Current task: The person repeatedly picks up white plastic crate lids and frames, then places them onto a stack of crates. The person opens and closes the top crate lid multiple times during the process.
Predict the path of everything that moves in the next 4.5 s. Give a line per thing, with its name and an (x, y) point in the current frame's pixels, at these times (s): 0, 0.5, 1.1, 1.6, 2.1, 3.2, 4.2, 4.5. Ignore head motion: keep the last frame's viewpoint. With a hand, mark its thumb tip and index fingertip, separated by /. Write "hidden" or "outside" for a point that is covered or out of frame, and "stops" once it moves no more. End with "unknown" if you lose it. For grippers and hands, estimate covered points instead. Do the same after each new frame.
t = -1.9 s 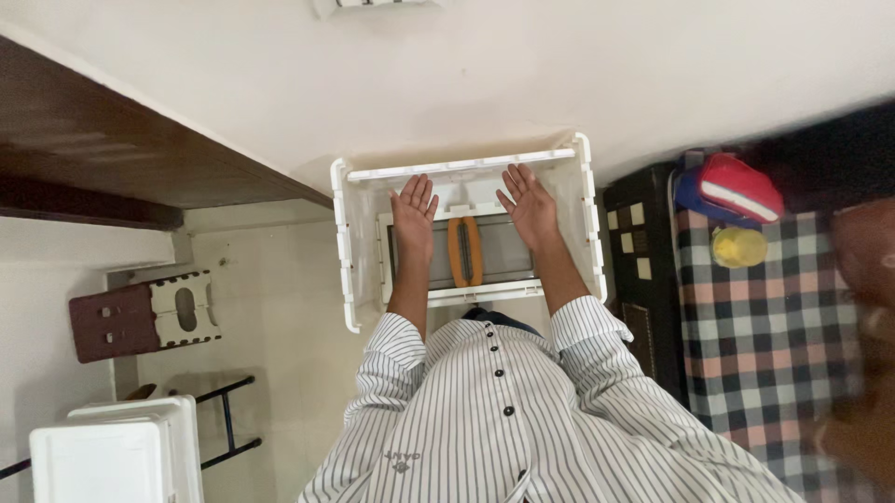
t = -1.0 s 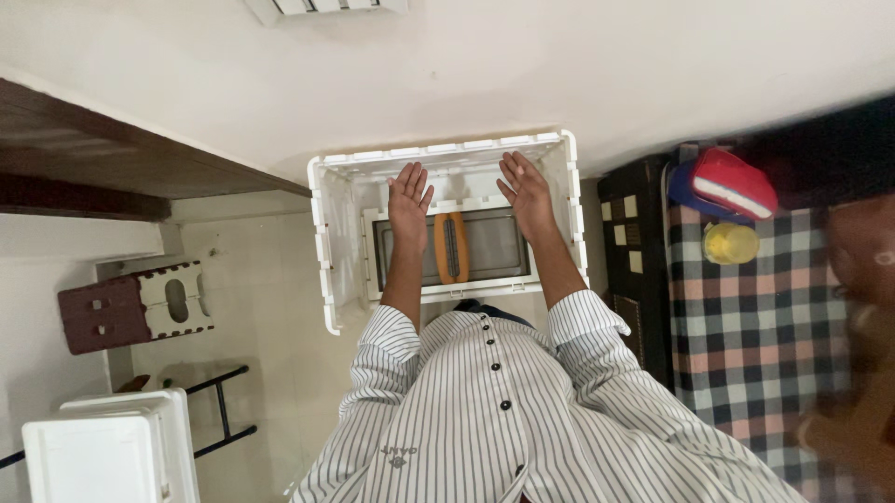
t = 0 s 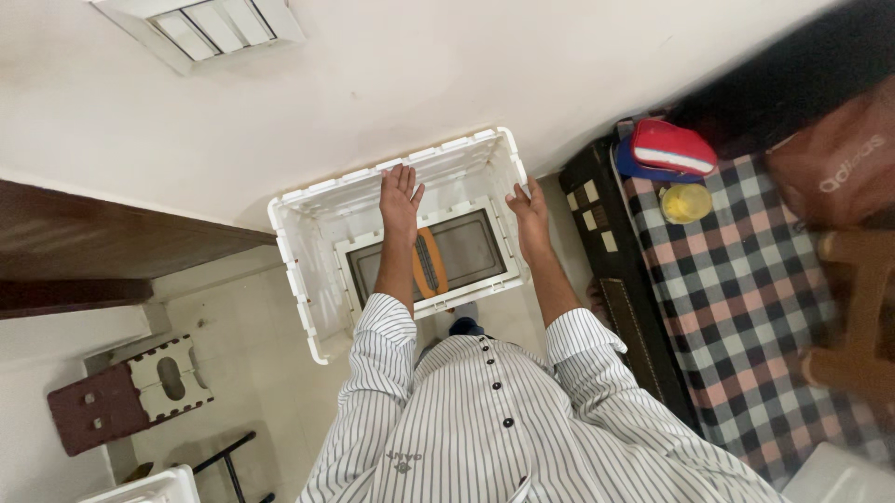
white folding crate with orange-handled doors: (408, 238) (408, 234) (408, 238) (401, 249) (382, 254) (395, 237) (409, 252) (404, 255)
left hand: (383, 173)/(401, 164) (387, 170)/(402, 162) (398, 188)/(398, 178) (327, 241)/(310, 227) (280, 269)/(247, 270) (325, 246)/(319, 233) (367, 250)/(367, 235) (367, 254)/(369, 240)
right hand: (510, 198)/(529, 178) (505, 203)/(529, 178) (503, 208)/(525, 180) (424, 217)/(428, 186) (355, 217)/(355, 181) (396, 207)/(392, 192) (428, 239)/(422, 215) (431, 245)/(426, 220)

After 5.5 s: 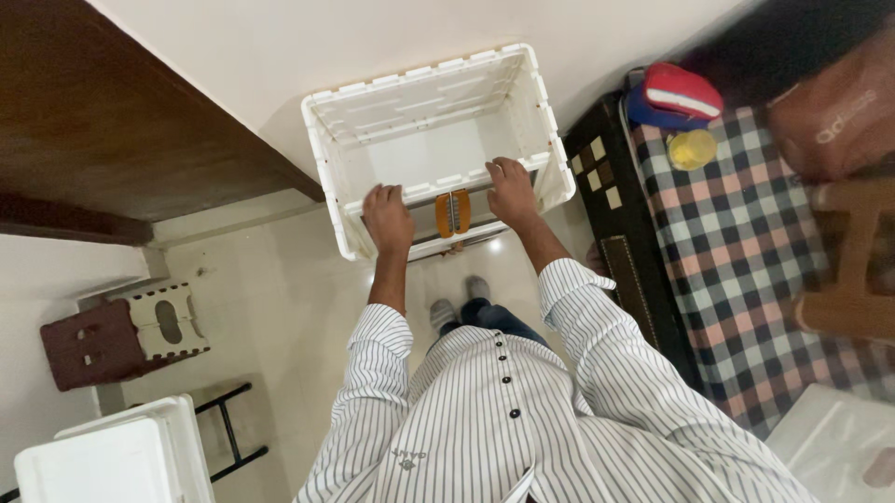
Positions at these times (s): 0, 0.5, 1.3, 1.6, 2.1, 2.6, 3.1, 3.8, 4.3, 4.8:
white folding crate with orange-handled doors: (436, 151) (436, 158) (427, 161) (428, 162) (429, 163) (428, 165) (430, 164) (432, 162) (428, 164) (425, 174)
left hand: (398, 202)/(399, 186) (377, 250)/(373, 234) (361, 263)/(362, 246) (355, 264)/(362, 255) (345, 264)/(352, 254) (342, 266)/(349, 255) (345, 272)/(343, 244) (355, 252)/(332, 241) (356, 257)/(327, 250) (361, 277)/(339, 267)
right hand: (494, 193)/(489, 165) (511, 221)/(508, 196) (551, 212)/(554, 183) (552, 209)/(549, 191) (555, 209)/(557, 198) (557, 209)/(555, 201) (559, 209)/(555, 195) (555, 203)/(562, 184) (544, 206)/(552, 187) (520, 209)/(521, 189)

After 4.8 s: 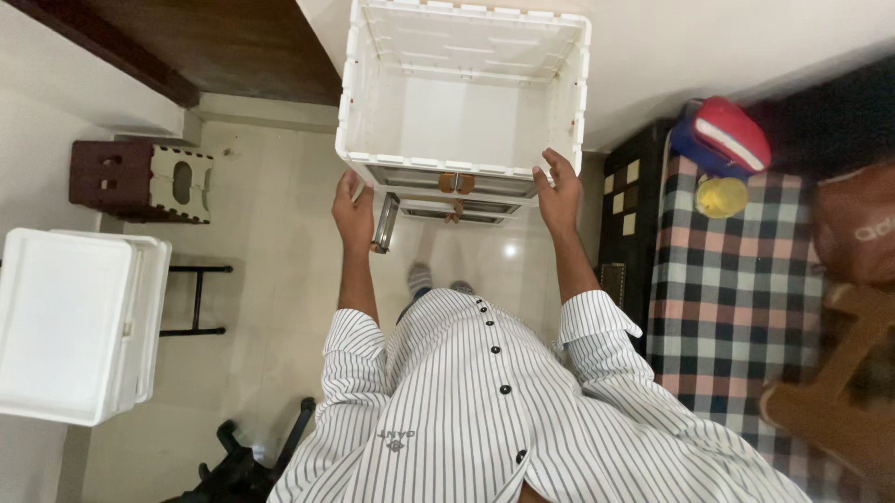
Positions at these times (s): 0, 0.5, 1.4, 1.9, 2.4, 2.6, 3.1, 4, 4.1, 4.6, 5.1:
white rectangular plastic frame: (59, 327) (59, 327) (59, 327) (59, 327) (59, 327) (59, 327) (59, 327) (247, 357) (247, 355) (251, 366) (233, 355)
left hand: (367, 184)/(351, 168) (324, 216)/(313, 203) (141, 338)/(144, 321) (114, 413)/(118, 394) outside/(167, 487) outside outside (258, 446)/(272, 446) (259, 443)/(272, 444) (256, 449)/(260, 450) (228, 438)/(223, 440)
right hand: (537, 168)/(545, 150) (481, 159)/(470, 156) (263, 240)/(261, 235) (205, 284)/(210, 281) (228, 359)/(233, 360) (248, 380)/(252, 382) (294, 376)/(298, 379) (327, 342)/(336, 338) (325, 338)/(333, 339) (328, 344)/(335, 347) (315, 331)/(321, 329)

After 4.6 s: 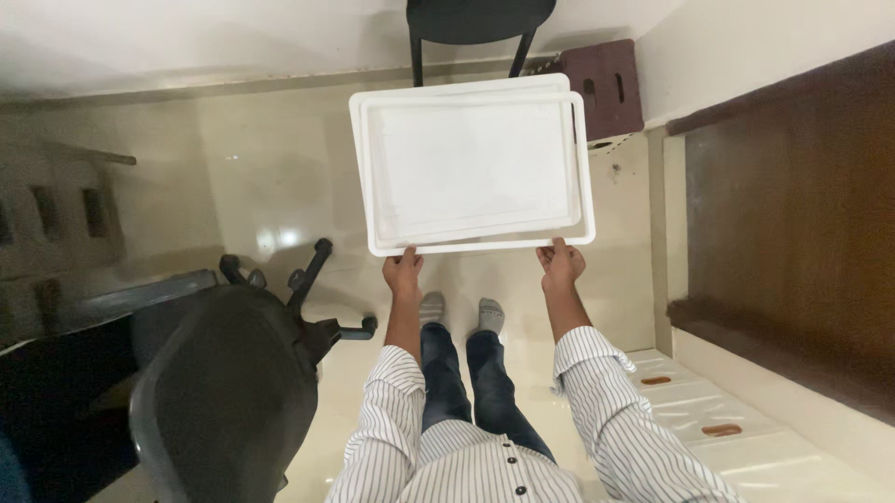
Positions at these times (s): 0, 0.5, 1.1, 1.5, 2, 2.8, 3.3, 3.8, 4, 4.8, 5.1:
white rectangular plastic frame: (475, 172) (506, 170) (620, 151) (776, 166) outside outside outside outside outside outside outside
left hand: (410, 244)/(407, 244) (422, 226)/(412, 220) (462, 196)/(455, 187) (529, 183)/(521, 174) (680, 272)/(676, 259) (894, 371)/outside outside outside outside outside outside
right hand: (555, 237)/(557, 246) (585, 231)/(588, 234) (674, 252)/(678, 250) (760, 298)/(762, 298) (840, 438)/(847, 428) outside outside outside outside outside outside

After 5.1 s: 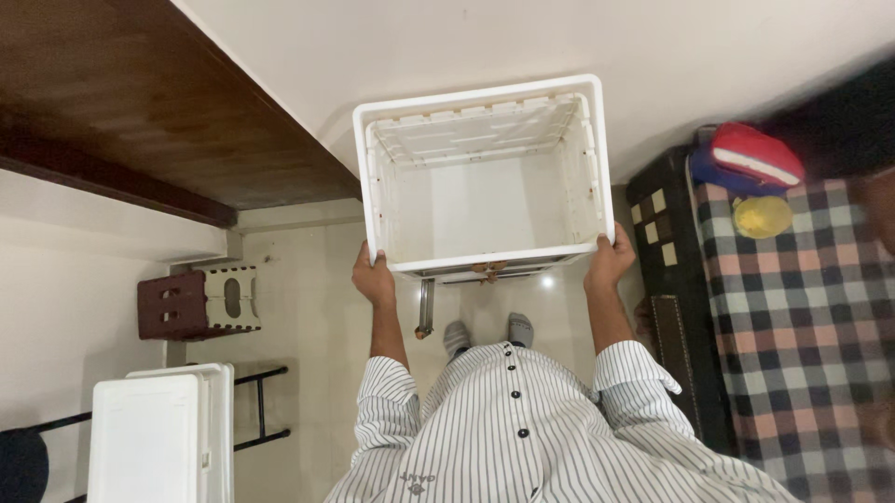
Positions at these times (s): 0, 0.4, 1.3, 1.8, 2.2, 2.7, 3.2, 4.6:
white rectangular plastic frame: (482, 175) (475, 184) (470, 177) (467, 172) (464, 169) (464, 157) (461, 155) (468, 195)
left hand: (380, 251)/(372, 236) (377, 251)/(369, 235) (374, 250)/(358, 221) (375, 244)/(360, 211) (386, 234)/(357, 202) (381, 217)/(358, 183) (380, 211)/(357, 179) (397, 252)/(367, 218)
right hand: (600, 235)/(606, 219) (596, 238)/(600, 224) (593, 231)/(603, 217) (591, 233)/(597, 193) (585, 213)/(587, 173) (577, 200)/(586, 167) (573, 196)/(584, 165) (553, 260)/(585, 246)

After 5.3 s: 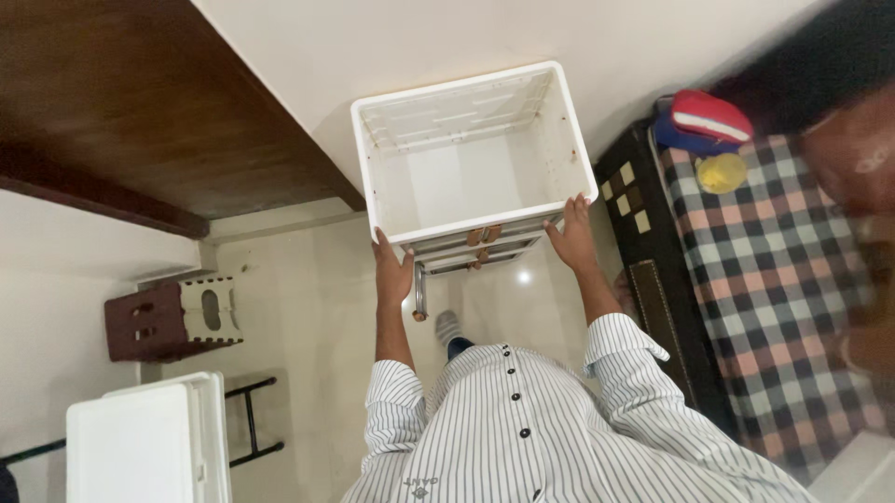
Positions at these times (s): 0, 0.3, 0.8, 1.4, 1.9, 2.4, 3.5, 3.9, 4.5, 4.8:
white rectangular plastic frame: (473, 154) (482, 171) (482, 171) (482, 171) (482, 171) (482, 171) (482, 171) hidden hidden hidden
white plastic crate lid: (131, 450) (131, 450) (131, 450) (131, 450) (131, 450) (131, 450) (131, 450) (131, 450) (131, 450) (370, 428)
left hand: (409, 250)/(373, 228) (416, 263)/(384, 249) (402, 299)/(395, 288) (335, 390)/(330, 371) (287, 502)/(283, 480) outside outside outside outside outside
right hand: (545, 222)/(571, 198) (543, 224)/(564, 198) (553, 233)/(546, 223) (469, 266)/(457, 261) (375, 357)/(372, 346) (344, 417)/(344, 408) (417, 480)/(416, 473) (435, 459)/(434, 455) (439, 432)/(444, 429) (440, 417)/(445, 422)

